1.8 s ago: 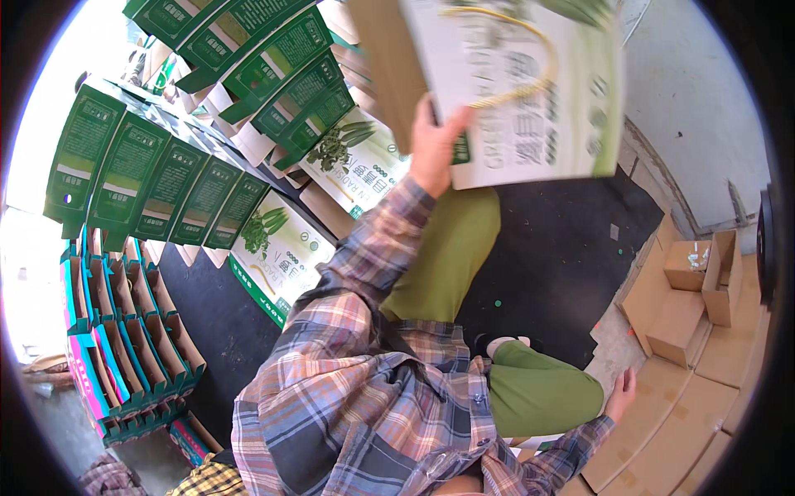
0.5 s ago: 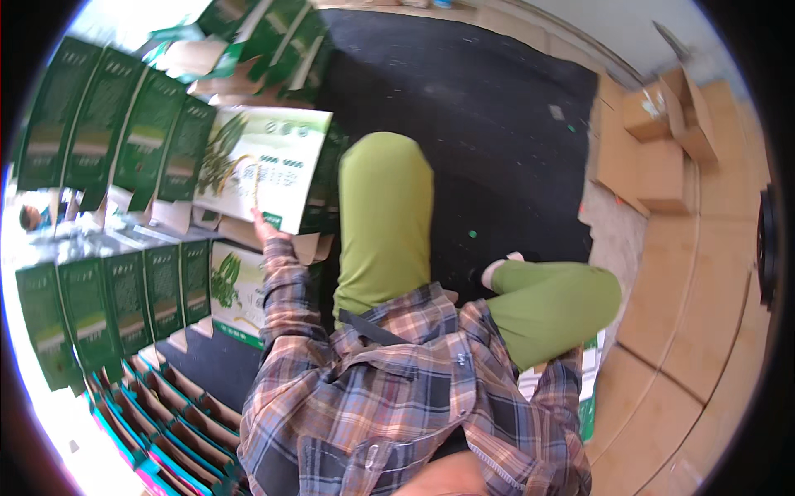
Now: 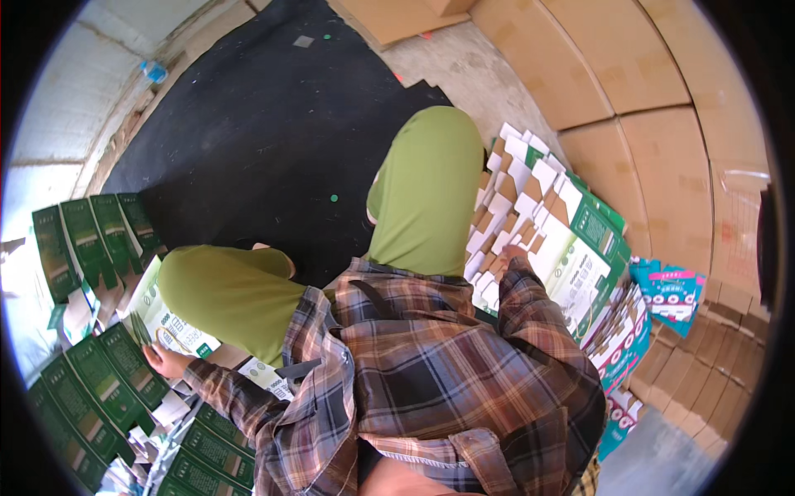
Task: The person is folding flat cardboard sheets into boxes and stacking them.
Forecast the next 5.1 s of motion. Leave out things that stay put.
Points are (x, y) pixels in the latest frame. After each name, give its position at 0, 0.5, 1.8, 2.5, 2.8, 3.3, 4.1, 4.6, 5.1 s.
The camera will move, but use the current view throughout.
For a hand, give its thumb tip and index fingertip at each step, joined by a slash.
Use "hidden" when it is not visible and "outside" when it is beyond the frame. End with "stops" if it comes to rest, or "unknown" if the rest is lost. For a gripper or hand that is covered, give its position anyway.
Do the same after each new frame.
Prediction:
green and white printed carton: (565, 258) (572, 277) (522, 90) (247, 178) (242, 181) (239, 175) (229, 182) (254, 174) (230, 186)
left hand: (152, 340)/(145, 341) (167, 227)/(158, 216) (185, 218)/(174, 206) (163, 228)/(161, 220) (187, 224)/(176, 216) (189, 228)/(184, 221) (178, 209)/(131, 197) (203, 226)/(208, 203) (204, 226)/(196, 209)
right hand: (496, 254)/(499, 249) (519, 303)/(516, 304) (562, 202)/(547, 182) (400, 54)/(384, 78) (346, 77)/(393, 25) (360, 86)/(381, 28) (389, 103)/(376, 57) (405, 95)/(397, 74) (338, 123)/(340, 103)

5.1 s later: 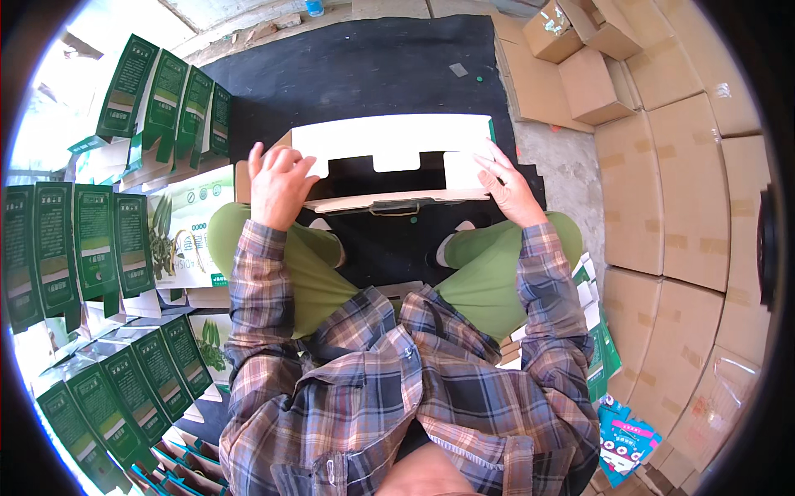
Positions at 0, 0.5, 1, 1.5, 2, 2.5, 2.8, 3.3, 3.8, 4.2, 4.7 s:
green and white printed carton: (391, 164) (392, 164) (396, 162) (396, 164) (403, 177) (397, 143) (394, 162) (389, 161) (394, 167) (390, 160) (390, 158)
left hand: (309, 173)/(315, 155) (324, 183)/(299, 142) (355, 196)/(352, 157) (356, 199)/(350, 163) (297, 146)/(317, 152) (293, 152)/(305, 156) (298, 157)/(307, 160) (312, 181)/(296, 152) (332, 200)/(307, 143) (331, 194)/(317, 151) (326, 169)/(323, 143)
right hand: (480, 171)/(476, 154) (481, 165)/(475, 151) (454, 192)/(460, 144) (458, 192)/(464, 158) (497, 148)/(485, 161) (499, 149)/(491, 151) (485, 165)/(476, 167) (480, 168)/(482, 161) (472, 182)/(476, 151) (471, 149)/(471, 145) (453, 195)/(453, 152)

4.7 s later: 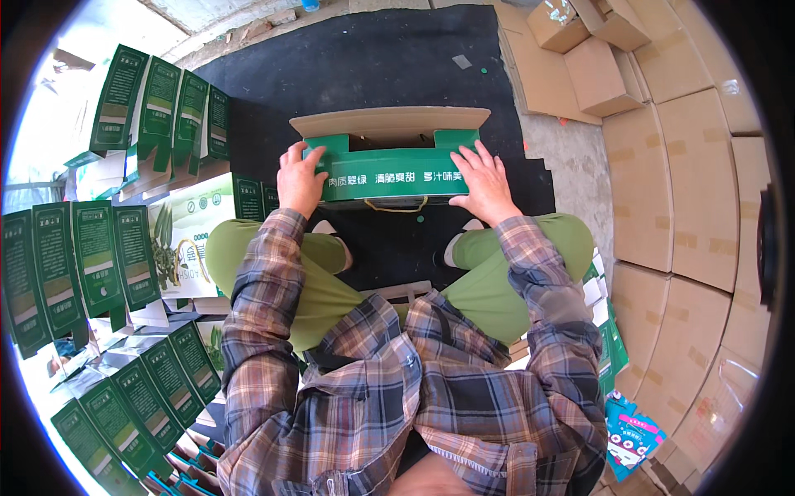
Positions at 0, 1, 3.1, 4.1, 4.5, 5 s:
green and white printed carton: (391, 159) (384, 159) (234, 359) (222, 368) (212, 376) (212, 376)
green and white printed carton: (607, 347) (607, 347) (607, 347) (563, 362) (573, 351) (602, 230)
left hand: (326, 172)/(322, 146) (360, 202)/(364, 153) (239, 395)/(249, 383) (238, 180)/(236, 167) (249, 183)/(250, 171) (275, 174)/(275, 160)
right hand: (457, 195)/(456, 152) (447, 196)/(442, 150) (525, 305)/(528, 296) (504, 377)/(497, 375) (532, 357)/(528, 351) (598, 285)/(593, 274)

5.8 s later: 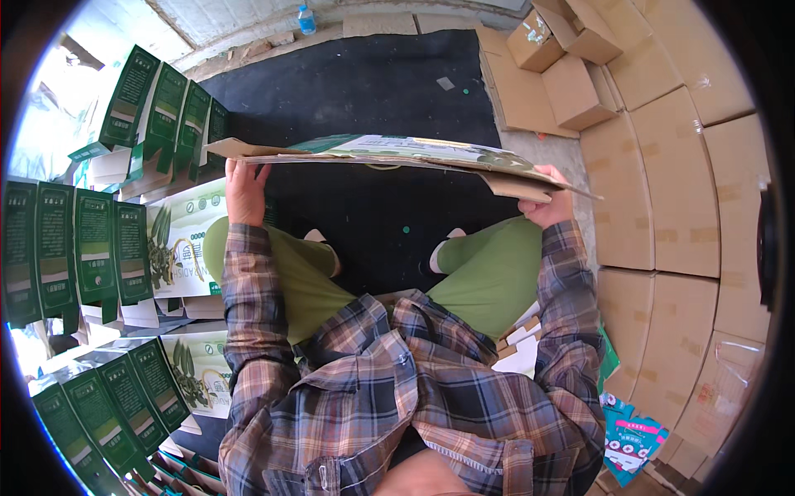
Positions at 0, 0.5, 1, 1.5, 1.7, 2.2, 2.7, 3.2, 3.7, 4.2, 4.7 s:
green and white printed carton: (397, 156) (402, 175) (417, 170) (390, 154) (388, 161) (396, 176) (380, 177) (385, 171) (385, 170) (385, 172) (393, 189)
left hand: (240, 157)/(242, 143) (298, 180)/(296, 166) (310, 193)/(308, 182) (247, 165)/(247, 160) (244, 160)/(216, 143) (312, 182)/(318, 172) (315, 185)/(318, 173) (324, 206)/(302, 162) (348, 205)/(342, 172) (330, 187)/(313, 158) (277, 156)/(301, 156)
right hand: (541, 162)/(537, 172) (524, 145)/(523, 148) (496, 157)/(536, 127) (506, 170)/(514, 135) (502, 176)/(511, 142) (505, 183)/(506, 163) (467, 180)/(466, 166) (470, 172)/(465, 162) (450, 202)/(449, 160) (471, 175)/(481, 147) (494, 156)/(481, 165)

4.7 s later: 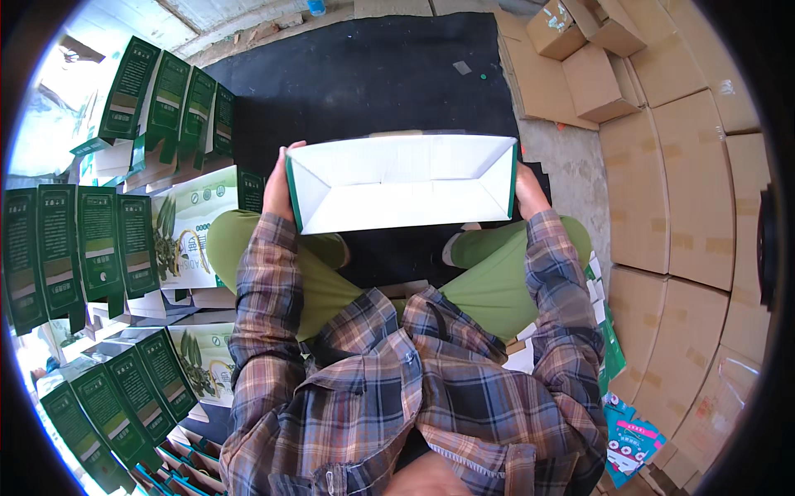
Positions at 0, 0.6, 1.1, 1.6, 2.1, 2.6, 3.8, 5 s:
green and white printed carton: (401, 182) (399, 150) (394, 159) (394, 162) (399, 162) (400, 171) (398, 160) (160, 223)
left hand: (280, 145)/(305, 145) (297, 167)/(306, 167) (289, 152)/(295, 159) (308, 175)/(299, 149) (312, 189)/(295, 149) (346, 203)/(323, 152) (352, 201)/(357, 158) (155, 244)/(143, 227)
right hand: (506, 147)/(492, 154) (488, 168)/(483, 168) (486, 157)/(493, 150) (451, 149)/(447, 131) (488, 183)/(497, 150) (475, 163)/(475, 149) (466, 197)/(458, 160) (558, 175)/(560, 159)

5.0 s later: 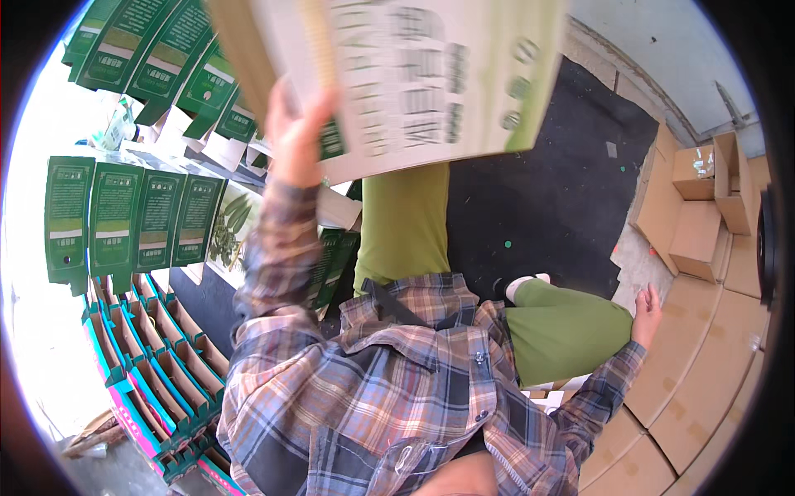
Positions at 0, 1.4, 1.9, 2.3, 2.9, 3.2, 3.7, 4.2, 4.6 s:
green and white printed carton: (397, 77) (262, 255) (235, 241) stops
green and white printed carton: (592, 447) (592, 447) (562, 438) (579, 441) (641, 282) (570, 201) (553, 194) (560, 199) (559, 167)
left hand: (324, 95)/(310, 74) (214, 211)/(202, 199) (429, 130)/(440, 117) (468, 156)/(478, 148) (488, 137)/(491, 111) (467, 96)/(469, 72) (483, 127)/(482, 112) (488, 162)/(497, 151) (446, 84)/(446, 78)
right hand: (641, 288)/(649, 277) (495, 404)/(491, 401) (476, 418)/(473, 412) (506, 435)/(506, 426) (643, 388)/(641, 368) (664, 290)/(651, 278) (646, 226)/(668, 239) (642, 227)/(678, 227) (650, 256)/(669, 230)

